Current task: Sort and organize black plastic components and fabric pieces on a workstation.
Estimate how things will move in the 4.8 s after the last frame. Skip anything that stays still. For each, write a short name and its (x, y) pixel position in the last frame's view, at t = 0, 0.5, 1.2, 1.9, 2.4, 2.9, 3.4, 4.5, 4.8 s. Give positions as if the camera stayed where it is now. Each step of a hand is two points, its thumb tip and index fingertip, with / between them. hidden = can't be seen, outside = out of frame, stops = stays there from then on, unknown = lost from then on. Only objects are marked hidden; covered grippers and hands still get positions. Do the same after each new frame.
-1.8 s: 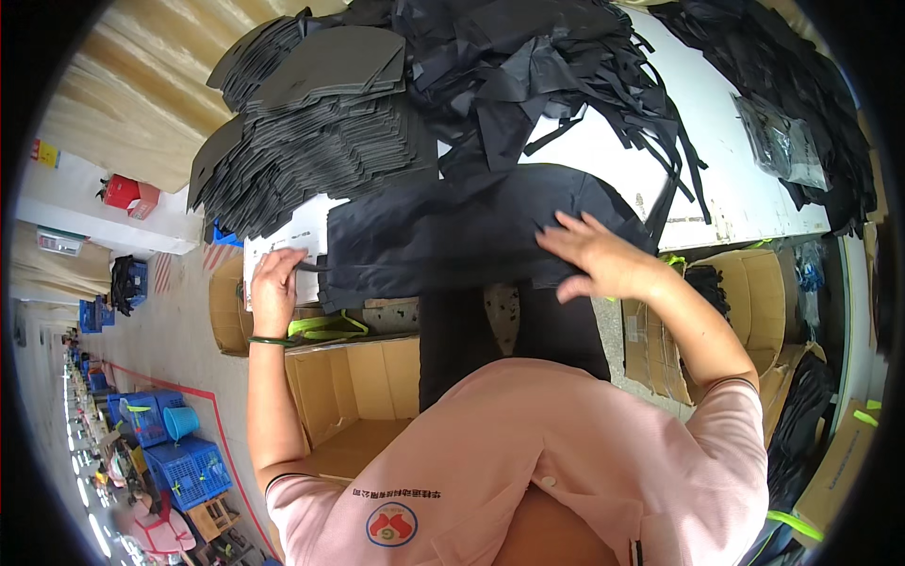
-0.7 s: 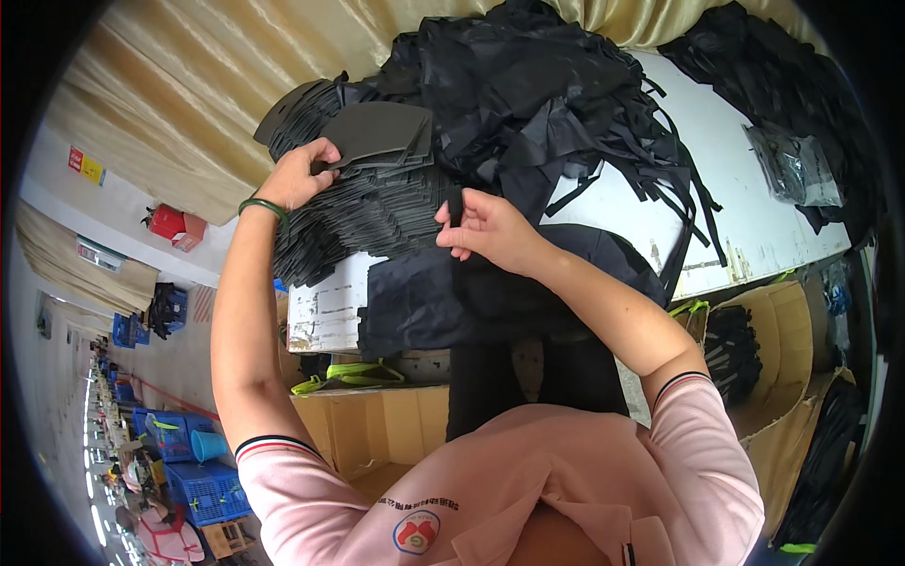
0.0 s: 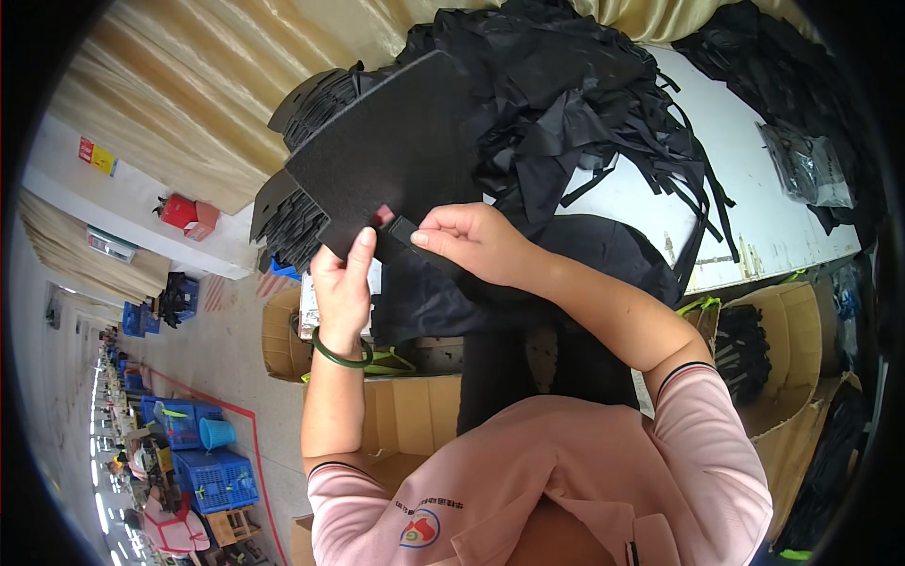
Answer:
dark gray slotted plastic panel: (385, 153) (494, 196) (508, 249) (593, 272) (592, 266) (592, 269) (596, 258) (604, 273) (604, 273)
black fabric piece with strap: (516, 290) (580, 256) (628, 295) (489, 282) stops
black fabric piece with strap: hidden hidden hidden hidden hidden hidden hidden (527, 148) (519, 88)
left hand: (367, 234)/(372, 212) (420, 265)/(428, 228) (340, 286)/(337, 267) (359, 303)/(348, 304) (573, 292)/(591, 287) (579, 305)/(579, 291) (598, 355)/(613, 300) (513, 83)/(507, 73) (465, 120)/(440, 108)
right hand: (421, 244)/(425, 253) (436, 244)/(442, 233) (590, 251)/(578, 235) (640, 271)/(642, 261) (645, 261)/(642, 248) (642, 274)/(642, 252) (644, 225)/(652, 212) (530, 146)/(524, 114) outside

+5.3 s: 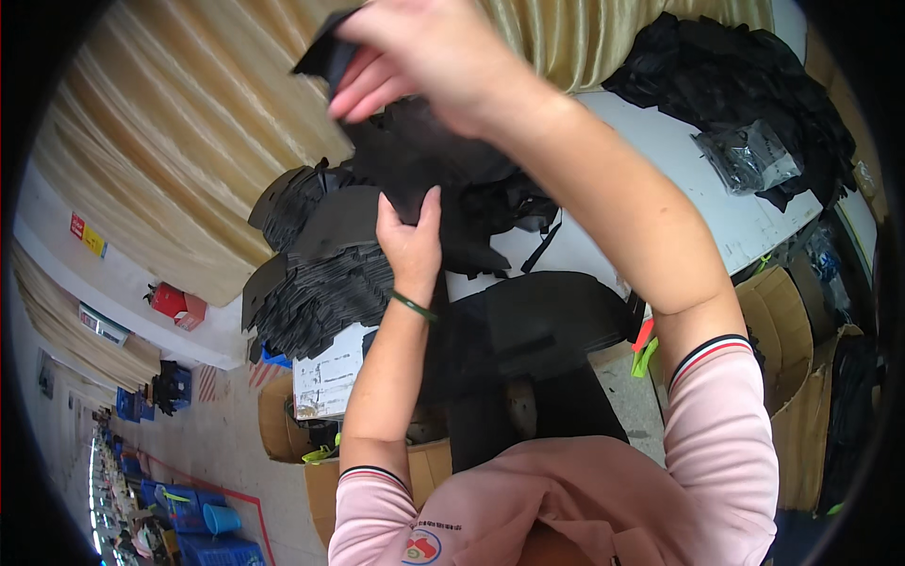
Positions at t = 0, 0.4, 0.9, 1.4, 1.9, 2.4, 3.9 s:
black fabric piece with strap: (417, 163) (490, 234) (503, 338) (478, 343) (470, 343) (475, 339) (478, 340)
left hand: (435, 188)/(416, 182) (353, 344)/(345, 342) (386, 401)/(386, 388) (333, 383)/(339, 372) (351, 262)/(349, 231) (329, 270)/(324, 245) (360, 306)/(349, 284)
right hand: (342, 29)/(339, 51) (603, 221)/(602, 234) (625, 314)/(640, 312) (568, 393)/(537, 348) (418, 311)/(403, 270) (431, 299)/(426, 305) (382, 299)/(385, 299)

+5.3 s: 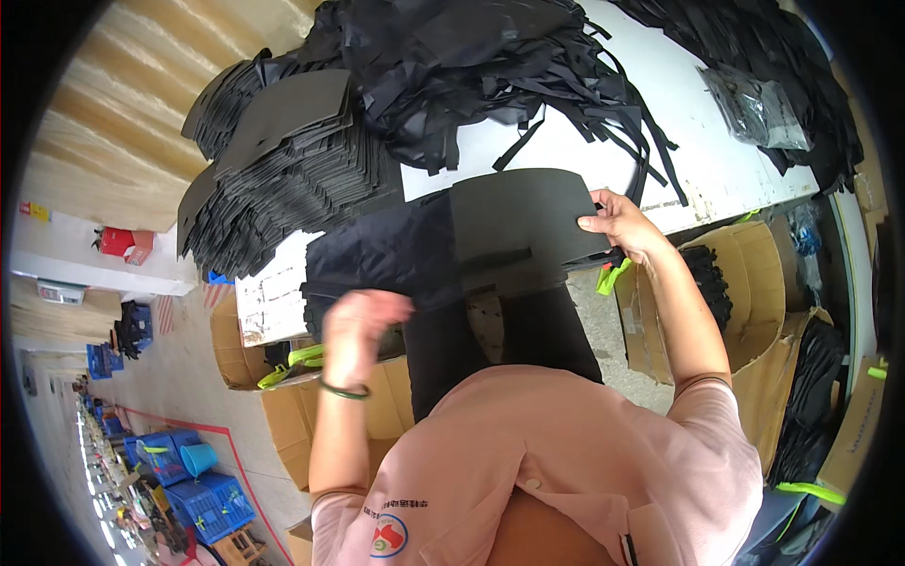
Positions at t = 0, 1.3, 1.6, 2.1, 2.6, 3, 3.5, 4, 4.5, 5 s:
black fabric piece with strap: hidden hidden hidden (454, 59) (518, 143) (522, 136) (488, 124) (452, 167) (456, 242) (431, 252)
left hand: (366, 298)/(394, 300) (549, 339)/(559, 286) (526, 317)/(542, 255) (487, 256)/(480, 213) (465, 194)/(465, 182) (519, 151)/(514, 115) (441, 211)/(453, 184) (267, 257)/(261, 258) (335, 319)/(331, 304) (417, 295)/(418, 278)
right hand: (578, 225)/(581, 208) (591, 223)/(597, 204) (530, 120)/(528, 103) (448, 127)/(446, 112) (552, 122)/(556, 93) (539, 99)/(523, 80) outside (611, 119)/(590, 105) (574, 262)/(568, 222) (404, 245)/(390, 229)

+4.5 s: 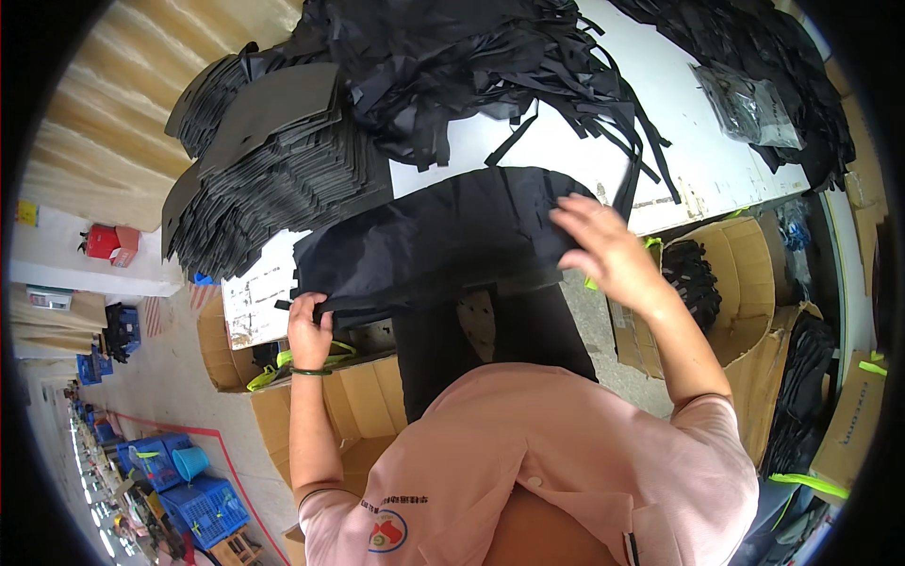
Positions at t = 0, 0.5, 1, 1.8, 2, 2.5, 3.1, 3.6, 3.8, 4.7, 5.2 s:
dark gray slotted plastic panel: (273, 110) (273, 110) (275, 105) (415, 133) (424, 156) (500, 216) (520, 214) (516, 220) stops
black fabric piece with strap: (452, 238) (430, 249) (425, 240) (457, 250) (457, 296) (375, 263) stops
left hand: (327, 316)/(323, 301) (414, 293)/(416, 276) (249, 163)/(239, 136) (366, 252)/(368, 213) (334, 246)/(376, 205) (212, 296)/(205, 293) (490, 282)/(525, 286) (502, 258)/(509, 252) (513, 280)/(532, 279) (523, 325)/(534, 262) unknown
right hand: (573, 260)/(568, 219) (403, 242)/(387, 225) (406, 237)/(403, 247) (387, 224)/(382, 207) (505, 246)/(458, 207) (558, 215)/(557, 192) (582, 209)/(579, 196) (577, 220)/(577, 199) (579, 223)/(580, 200) (457, 48)/(431, 24) (455, 90)/(452, 77)

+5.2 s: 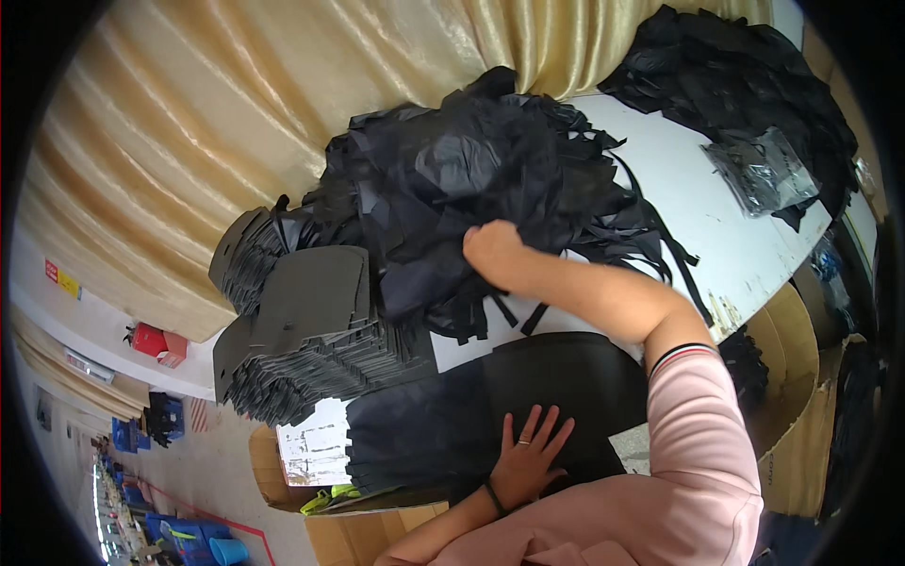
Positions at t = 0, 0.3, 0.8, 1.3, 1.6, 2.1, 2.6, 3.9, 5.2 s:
black fabric piece with strap: hidden hidden (537, 228) (507, 281) (463, 290) (399, 331) (400, 434) (485, 334) (448, 455)
right hand: (486, 253)/(481, 238) (499, 295)/(485, 261) (554, 174)/(554, 173) (475, 244)/(466, 230) (509, 276)/(496, 186) (526, 159)/(504, 138) (94, 315)/(105, 279) (616, 246)/(613, 239) (491, 449)/(453, 409)

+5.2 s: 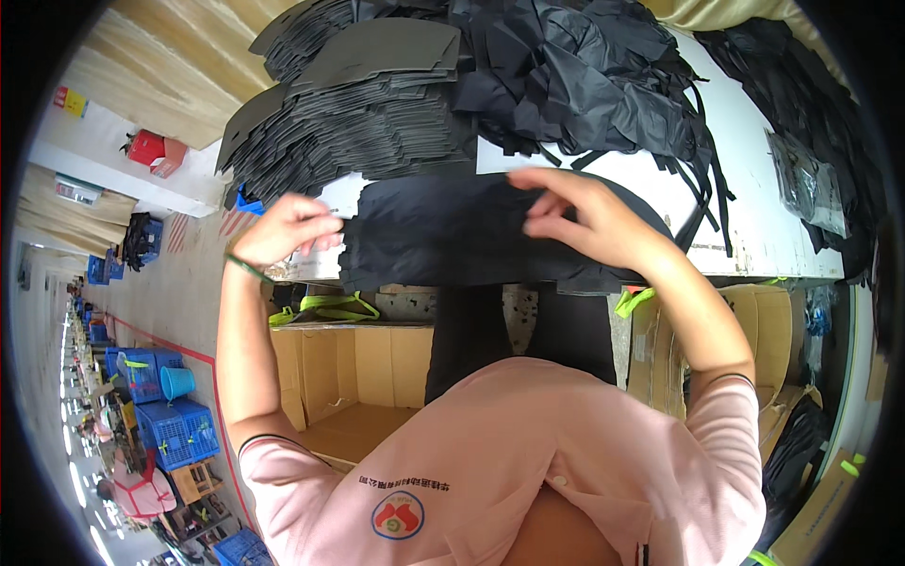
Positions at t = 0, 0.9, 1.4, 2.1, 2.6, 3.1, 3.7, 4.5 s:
dark gray slotted plastic panel: (379, 51) (391, 39) (520, 102) (563, 151) (585, 227) (588, 224) (588, 225) (595, 226)
black fabric piece with strap: (488, 231) (512, 223) (555, 238) (579, 276) (444, 227) (455, 227) stops
left hand: (341, 224)/(338, 241) (339, 77)/(339, 61) (454, 178)/(470, 139) (463, 211)/(515, 171) (281, 243)/(279, 234) (558, 264)/(589, 285) (576, 262)/(580, 251) (564, 315)/(590, 257)
right hand: (537, 236)/(512, 179) (470, 194)/(472, 196) (471, 176)/(479, 174) (631, 211)/(605, 180) (634, 245)/(643, 230) (648, 233)/(648, 227) (639, 246)/(647, 234) (607, 101)/(616, 85)

